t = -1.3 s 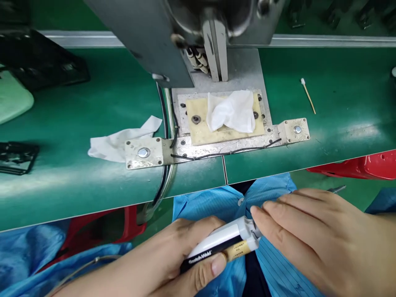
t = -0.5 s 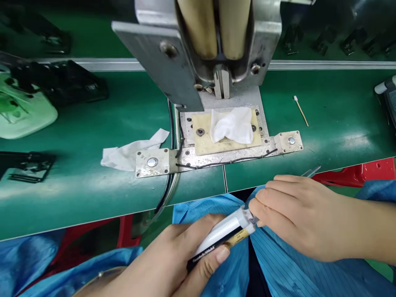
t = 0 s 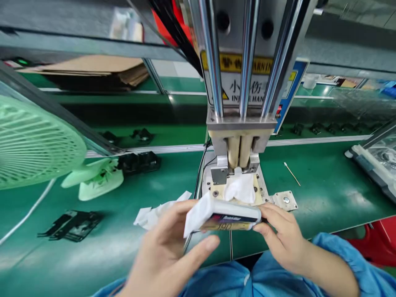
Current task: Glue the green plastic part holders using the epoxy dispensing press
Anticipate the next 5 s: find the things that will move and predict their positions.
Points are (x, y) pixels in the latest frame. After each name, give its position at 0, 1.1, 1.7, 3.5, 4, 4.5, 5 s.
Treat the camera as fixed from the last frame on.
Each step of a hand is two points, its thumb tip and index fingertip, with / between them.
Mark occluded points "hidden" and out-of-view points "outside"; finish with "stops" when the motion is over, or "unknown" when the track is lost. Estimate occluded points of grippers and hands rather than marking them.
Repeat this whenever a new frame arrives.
3M epoxy cartridge with nozzle: (224, 216) (240, 164) (236, 161) (239, 147) (239, 148) (237, 132) (237, 132)
grey metal latch plate: (219, 175) (219, 175) (219, 175) (219, 175) (219, 175) (219, 175) (207, 165)
beige twin-rod press plunger: (239, 150) (249, 100) (244, 98) hidden hidden (244, 105) (244, 105)
left hand: (218, 231)/(212, 210) (233, 179)/(232, 168) (236, 170)/(232, 164) (259, 158)/(231, 142) (258, 160)/(232, 140) (233, 181)/(218, 159) (201, 167)/(195, 161)

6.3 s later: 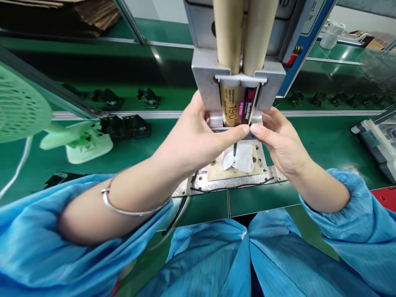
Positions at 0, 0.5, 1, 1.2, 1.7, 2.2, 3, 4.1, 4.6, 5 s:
white wiping cloth: (238, 158) (237, 159) (235, 161) (234, 161) (235, 161) (235, 162) (238, 174) (276, 178) (285, 146) (281, 148)
green plastic part holder: hidden hidden hidden hidden hidden hidden hidden (158, 98) (145, 91) (177, 127)
left hand: (267, 134)/(241, 98) (221, 160)/(218, 162) (227, 158)/(221, 163) (229, 156)/(222, 162) (228, 159)/(224, 159) (235, 163)/(227, 160) (227, 185)/(229, 175) (162, 93)/(153, 88) (158, 87)/(143, 85) unknown
right hand: (247, 123)/(251, 108) (250, 159)/(253, 159) (244, 160)/(245, 157) (244, 159)/(242, 161) (242, 162)/(236, 155) (236, 161)/(237, 158) (241, 181)/(236, 178) (279, 178)/(276, 176) (287, 150)/(286, 148) (280, 145)/(283, 146)

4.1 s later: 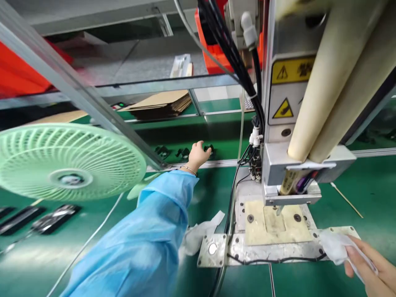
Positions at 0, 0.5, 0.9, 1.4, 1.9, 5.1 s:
white wiping cloth: (339, 247) (341, 199) (333, 198) (350, 202) (357, 205) (361, 222)
green plastic part holder: (209, 151) (203, 148) (223, 177) (276, 251) (277, 213) (276, 216)
right hand: (344, 247)/(335, 241) (345, 205)/(341, 200) (331, 194)/(334, 194) (345, 202)/(350, 205) (354, 206)/(355, 201) (350, 223)/(352, 217)

